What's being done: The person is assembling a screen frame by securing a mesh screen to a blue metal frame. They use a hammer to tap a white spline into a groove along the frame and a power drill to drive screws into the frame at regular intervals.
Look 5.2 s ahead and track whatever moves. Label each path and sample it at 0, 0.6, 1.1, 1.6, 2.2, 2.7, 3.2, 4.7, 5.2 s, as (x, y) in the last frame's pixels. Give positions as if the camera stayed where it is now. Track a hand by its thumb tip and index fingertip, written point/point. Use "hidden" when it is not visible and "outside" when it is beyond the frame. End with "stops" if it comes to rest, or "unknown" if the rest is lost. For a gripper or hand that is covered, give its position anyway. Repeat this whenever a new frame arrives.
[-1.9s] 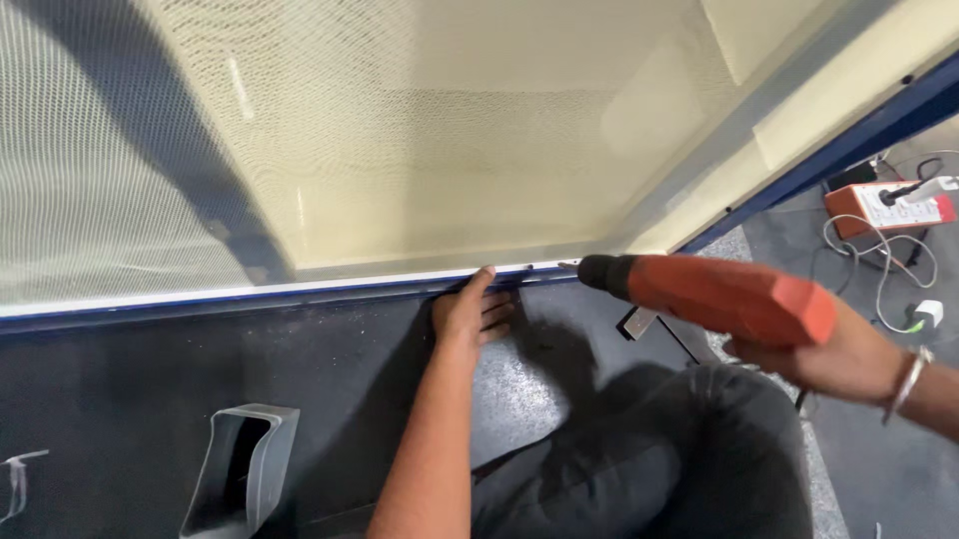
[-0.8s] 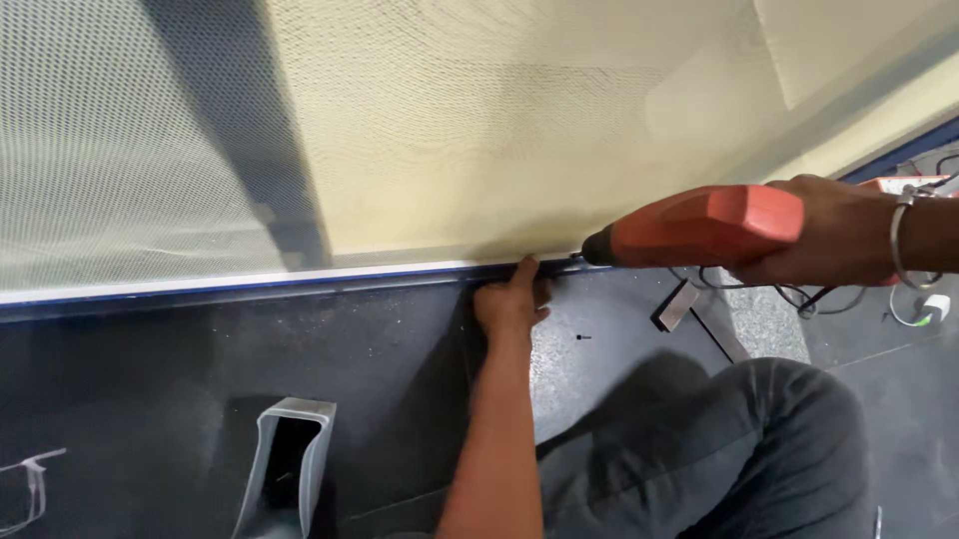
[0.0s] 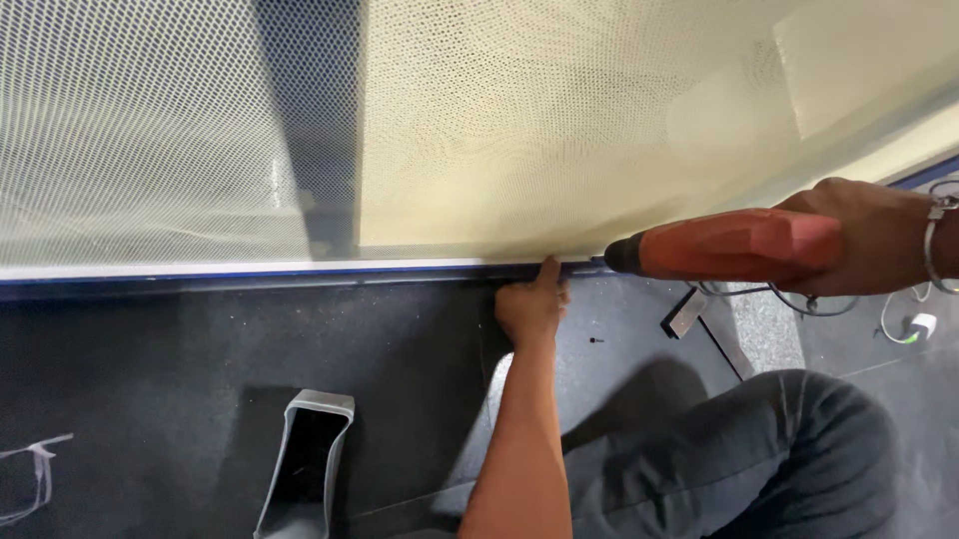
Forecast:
orange power drill: (722, 247) (724, 244) (726, 244) (786, 217) (855, 211) (871, 191) (875, 194) stops
left hand: (558, 255)/(563, 289) (558, 257)/(563, 280) (560, 253)/(565, 277) (897, 197)/(841, 194) (919, 158)/(881, 175) (914, 141)/(887, 161) (911, 144)/(880, 163) (906, 151)/(884, 167) (913, 152)/(889, 171)
right hand: (787, 290)/(782, 255) (789, 277)/(758, 246) (792, 274)/(757, 245) (787, 265)/(763, 236) (853, 254)/(860, 251) (867, 237)/(888, 235) (881, 236)/(911, 234) (880, 241)/(912, 239) (875, 243)/(905, 237)

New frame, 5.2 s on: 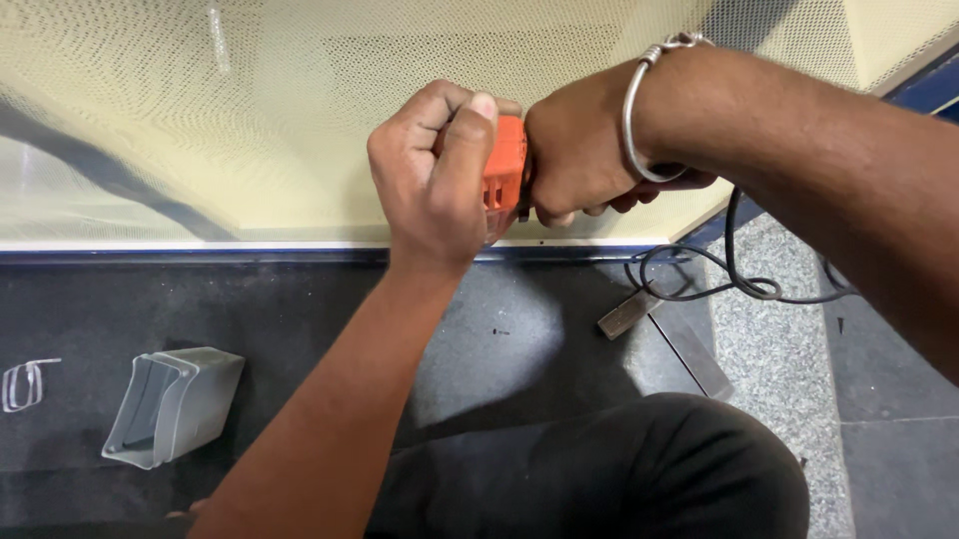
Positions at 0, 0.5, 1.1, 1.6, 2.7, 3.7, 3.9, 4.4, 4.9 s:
orange power drill: (503, 168) (499, 177) (690, 459) (686, 507) (707, 518) (695, 504) (697, 501) (692, 511) (691, 521)
grey plastic screw container: (172, 406) (172, 406) (172, 406) (172, 406) (169, 398) (322, 333) (334, 332) (311, 341) (311, 356)
left hand: (479, 105)/(502, 130) (474, 106)/(497, 129) (451, 276)/(439, 261) (471, 251)/(470, 235) (333, 399)/(332, 349) (326, 413)/(239, 300) (323, 409)/(276, 306) (306, 403)/(327, 341) (305, 392)/(338, 355)
right hand: (560, 222)/(605, 215) (554, 225)/(572, 217) (711, 524)/(726, 444) outside/(728, 501) outside/(742, 507) outside/(739, 512) outside/(741, 504) outside/(736, 516) outside/(734, 524)

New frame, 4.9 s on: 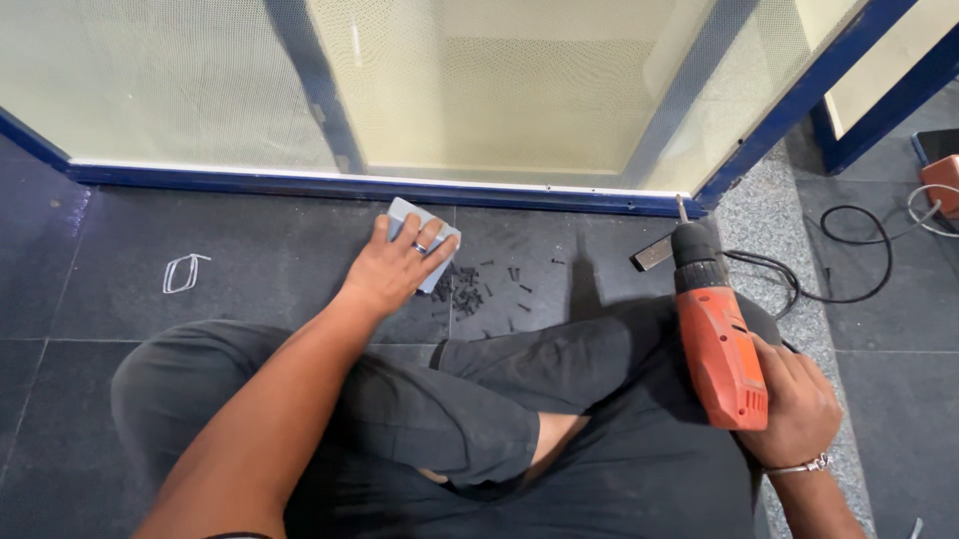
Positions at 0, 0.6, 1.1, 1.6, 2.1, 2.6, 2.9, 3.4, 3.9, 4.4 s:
orange power drill: (716, 341) (720, 340) (718, 339) (720, 345) (633, 373) (627, 369) (655, 234) (633, 184) (594, 111) (571, 101)
grey plastic screw container: (424, 244) (345, 247) stops
small black screw: hidden hidden hidden (530, 278) (514, 254) (515, 251) (536, 196) (526, 180) (512, 176) (492, 157)
left hand: (420, 267)/(454, 232) (359, 299)/(301, 263) (435, 335)/(427, 320) (526, 276)/(534, 280) (508, 244)/(522, 251) (509, 246)/(522, 255) (534, 214)/(545, 208) (528, 203)/(542, 193) (511, 188)/(521, 212) (500, 164)/(503, 192)
right hand: (733, 372)/(748, 334) (731, 372)/(752, 334) (731, 369)/(749, 333) (735, 372)/(747, 332) (658, 400)/(658, 343) (663, 394)/(660, 337) (663, 285)/(660, 241) (630, 220)/(640, 184) (608, 151)/(616, 130) (595, 132)/(601, 109)

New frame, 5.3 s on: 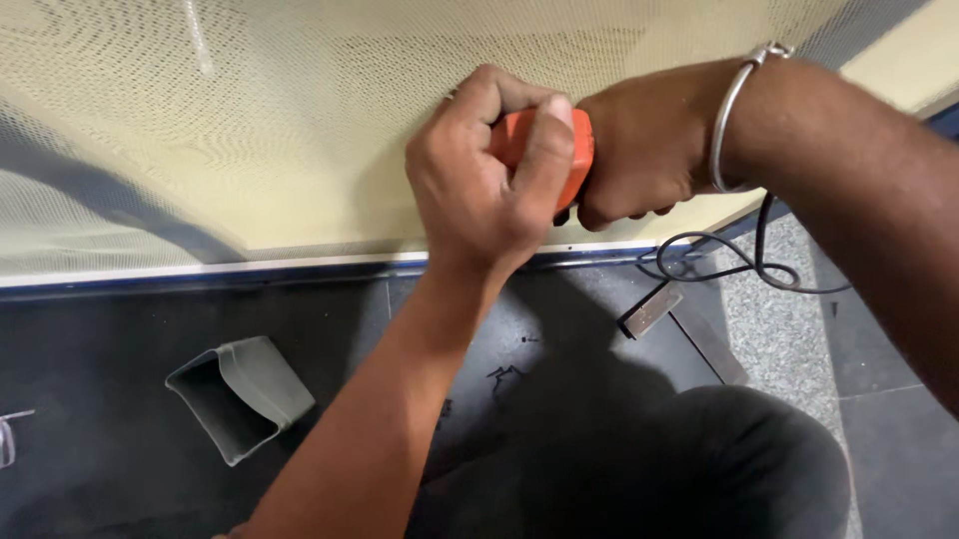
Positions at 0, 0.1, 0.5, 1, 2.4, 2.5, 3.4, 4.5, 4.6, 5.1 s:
orange power drill: (551, 154) (550, 159) (553, 159) (554, 168) (536, 214) (559, 238) outside (670, 522) (677, 524) outside
blue metal frame with mesh screen: (300, 123) (300, 123) (300, 123) (300, 123) (300, 123) (300, 123) hidden (578, 16) (506, 48) (506, 48)
left hand: (551, 110)/(544, 128) (548, 110)/(543, 130) (541, 117)/(539, 133) (542, 113)/(542, 124) (499, 171)/(513, 169) (483, 206)/(502, 193) unknown
right hand: (608, 220)/(631, 209) (615, 217)/(631, 210) (621, 214)/(621, 208) (596, 230)/(608, 216) (592, 252)/(592, 235) (628, 275)/(623, 248) outside/(724, 518) outside/(716, 497) outside/(726, 500) outside

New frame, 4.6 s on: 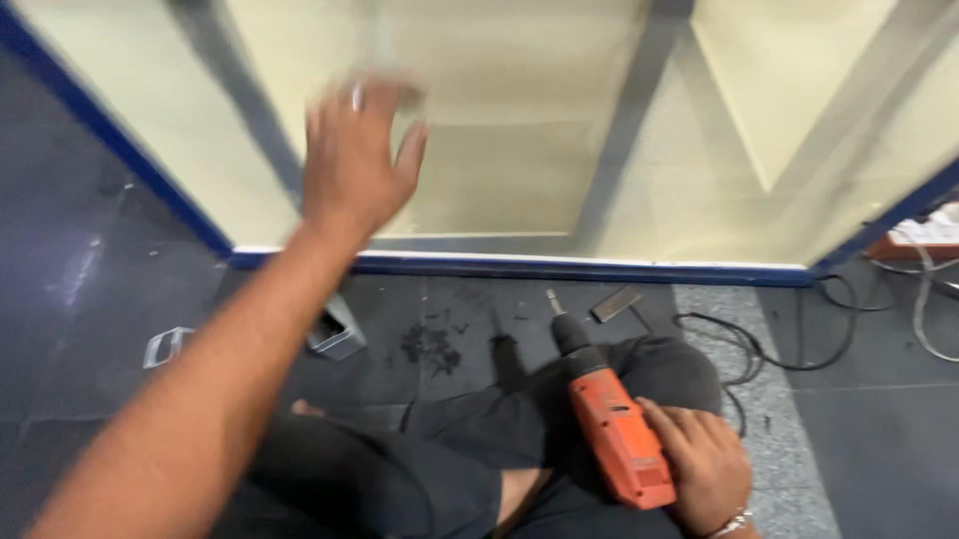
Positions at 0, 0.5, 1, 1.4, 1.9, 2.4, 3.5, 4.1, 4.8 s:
orange power drill: (614, 422) (605, 455) (617, 419) (629, 417) (525, 328) (492, 344) (495, 235) (420, 158) (414, 164)
grey plastic screw container: (336, 329) (336, 329) (302, 314) (116, 403) (100, 435) stops
small black screw: hidden hidden hidden hidden (391, 256) (407, 278) (417, 258) hidden hidden
left hand: (414, 133)/(400, 104) (422, 326)/(418, 317) (371, 317)/(362, 309) (273, 344)/(273, 342) (377, 250)/(388, 257) (402, 273)/(413, 283) (425, 281)/(441, 272) (398, 110)/(410, 139) (385, 126)/(399, 141)
right hand: (656, 444)/(647, 397) (643, 456)/(637, 413) (641, 442)/(648, 394) (661, 448)/(661, 390) (544, 359)/(537, 320) (520, 361)/(513, 313) (490, 271)/(507, 254) (434, 206)/(445, 207) (438, 208)/(453, 200)

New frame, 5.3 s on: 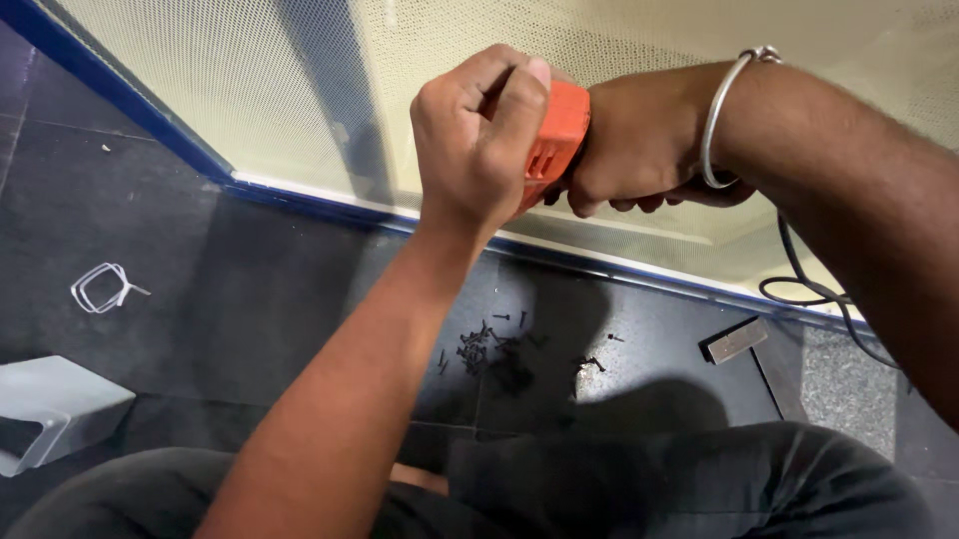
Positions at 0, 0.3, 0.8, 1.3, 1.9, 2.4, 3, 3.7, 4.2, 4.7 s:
orange power drill: (553, 142) (561, 143) (559, 140) (552, 139) (551, 139) (551, 138) (554, 132) (539, 143) (534, 137) (542, 164)
left hand: (537, 64)/(546, 96) (536, 68)/(544, 102) (536, 63)/(544, 100) (533, 64)/(555, 89) (529, 67)/(559, 88) (527, 64)/(551, 94) (527, 63)/(558, 85) (523, 67)/(541, 89) (521, 58)/(542, 83) (512, 101)/(541, 119)
right hand: (579, 208)/(607, 200) (589, 206)/(613, 198) (595, 208)/(619, 200) (594, 199)/(614, 194) (598, 196)/(618, 191) (597, 192)/(613, 189) (604, 191)/(617, 188) (578, 208)/(592, 203) (576, 202)/(589, 199) (601, 208)/(607, 206)

